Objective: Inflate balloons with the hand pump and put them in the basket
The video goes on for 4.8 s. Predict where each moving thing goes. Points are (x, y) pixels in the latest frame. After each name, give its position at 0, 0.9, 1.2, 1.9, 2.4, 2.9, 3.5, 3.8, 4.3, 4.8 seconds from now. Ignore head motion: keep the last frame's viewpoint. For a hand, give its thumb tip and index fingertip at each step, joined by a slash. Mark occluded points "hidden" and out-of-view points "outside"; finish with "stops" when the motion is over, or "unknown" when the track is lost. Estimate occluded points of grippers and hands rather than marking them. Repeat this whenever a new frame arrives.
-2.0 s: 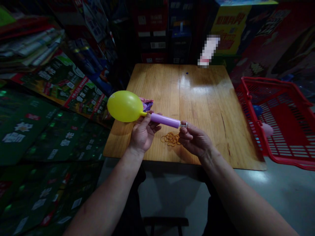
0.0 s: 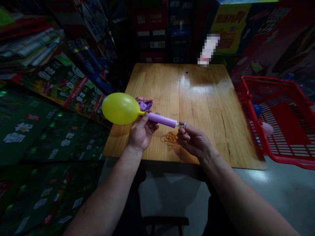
yellow balloon: (121, 109) (120, 107) (111, 110) (123, 107) (126, 105) (98, 103) (102, 105) (102, 106) (92, 139) hidden
purple hand pump: (162, 120) (164, 119) (157, 115) (167, 122) (167, 122) (174, 117) (160, 116) (153, 118) stops
left hand: (146, 113)/(149, 110) (147, 113)/(150, 110) (141, 110)/(144, 108) (152, 115)/(155, 112) (150, 114)/(152, 112) (126, 107)/(129, 106) (128, 108)/(131, 108) (129, 111)/(131, 109) (128, 150)/(131, 148) outside
right hand: (186, 124)/(183, 122) (186, 124)/(183, 121) (191, 121)/(189, 119) (181, 124)/(181, 127) (181, 123)/(183, 128) (187, 118)/(189, 122) (164, 126)/(164, 122) (165, 126)/(164, 122) (159, 168)/(158, 165) unknown

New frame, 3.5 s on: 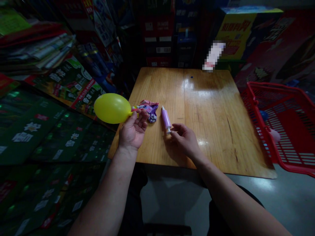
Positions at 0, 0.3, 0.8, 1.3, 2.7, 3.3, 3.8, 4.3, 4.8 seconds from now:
yellow balloon: (113, 108) (112, 109) (104, 142) hidden hidden hidden hidden hidden outside
purple hand pump: (166, 119) (159, 121) stops
left hand: (137, 112)/(139, 111) (137, 114)/(140, 113) (139, 154)/(141, 152) unknown
right hand: (171, 131)/(171, 126) (173, 130)/(171, 126) (169, 173)/(167, 170) unknown

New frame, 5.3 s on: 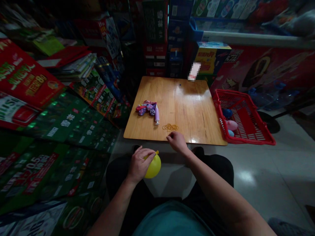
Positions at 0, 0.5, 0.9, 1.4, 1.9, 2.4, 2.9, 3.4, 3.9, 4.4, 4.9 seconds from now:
yellow balloon: (152, 165) (153, 165) (161, 165) (169, 180) (171, 184) (168, 185) (164, 185) (159, 177) (160, 170) (157, 178) (157, 174)
orange rubber band: hidden (170, 128) (168, 134) (173, 149) (174, 149) (168, 153) (164, 152) (159, 152) (160, 152) (163, 156) (160, 156)
left hand: (155, 154)/(157, 154) (153, 150)/(155, 151) (161, 147)/(162, 147) (169, 157)/(169, 154) (171, 159)/(171, 156) (168, 161)/(169, 158) (164, 160)/(164, 157) (163, 155)/(159, 150) (159, 152)/(157, 149) (163, 160)/(163, 158) (161, 153)/(161, 151)
right hand: (167, 137)/(167, 140) (169, 129)/(169, 131) (167, 136)/(171, 139) (174, 149)/(177, 150) (174, 152)/(177, 153) (165, 152)/(167, 153) (161, 154)/(163, 155) (160, 153)/(164, 156) (162, 154)/(165, 156) (164, 157)/(165, 158) (160, 154)/(161, 158)

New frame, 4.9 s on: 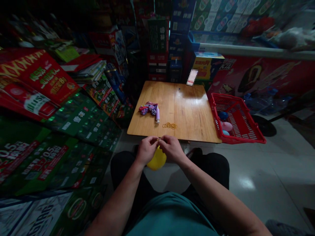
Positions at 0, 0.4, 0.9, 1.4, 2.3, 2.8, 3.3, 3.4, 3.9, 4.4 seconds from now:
yellow balloon: (157, 158) (156, 158) (157, 158) (156, 162) (155, 161) (160, 156) (179, 144) (184, 142) (218, 127) (236, 118)
left hand: (161, 142)/(161, 140) (156, 141)/(154, 138) (160, 145)/(159, 140) (160, 145)/(160, 144) (160, 144)/(160, 143) (157, 139)/(158, 135) (175, 144)/(172, 136) (182, 140)/(178, 134) (219, 125)/(212, 121) (236, 117)/(231, 114)
right hand: (160, 142)/(160, 145) (162, 145)/(163, 147) (162, 144)/(162, 145) (162, 146)/(162, 147) (161, 143)/(161, 145) (167, 140)/(167, 143) (188, 135)/(187, 137) (194, 133)/(195, 136) (229, 124)/(223, 125) (246, 117)/(239, 119)

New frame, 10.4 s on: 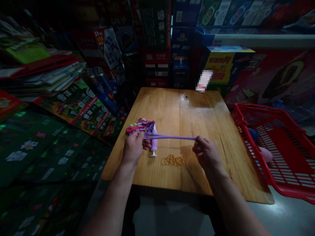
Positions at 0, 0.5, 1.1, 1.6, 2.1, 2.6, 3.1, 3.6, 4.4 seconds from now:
purple hand pump: (154, 142) (154, 142) (154, 142) (157, 140) (165, 141) (165, 144) (164, 144) (163, 145) (168, 145)
purple balloon: (165, 137) (163, 140) (133, 137) (131, 135) (134, 134) (136, 134) (135, 135) (135, 135) (138, 134)
left hand: (147, 131)/(147, 137) (160, 137)/(165, 144) (143, 134)/(142, 133) (140, 132)/(138, 130) (142, 133)/(139, 131) (144, 132)/(140, 131) (145, 133)/(142, 132) (147, 133)/(144, 132) (152, 136)/(151, 133)
right hand: (197, 136)/(199, 143) (171, 147)/(171, 149) (156, 157)/(155, 151) (156, 157)/(154, 156) (179, 150)/(179, 150) (182, 152)/(182, 153) (180, 153)/(181, 153) (178, 151)/(177, 151) (172, 154)/(173, 153)

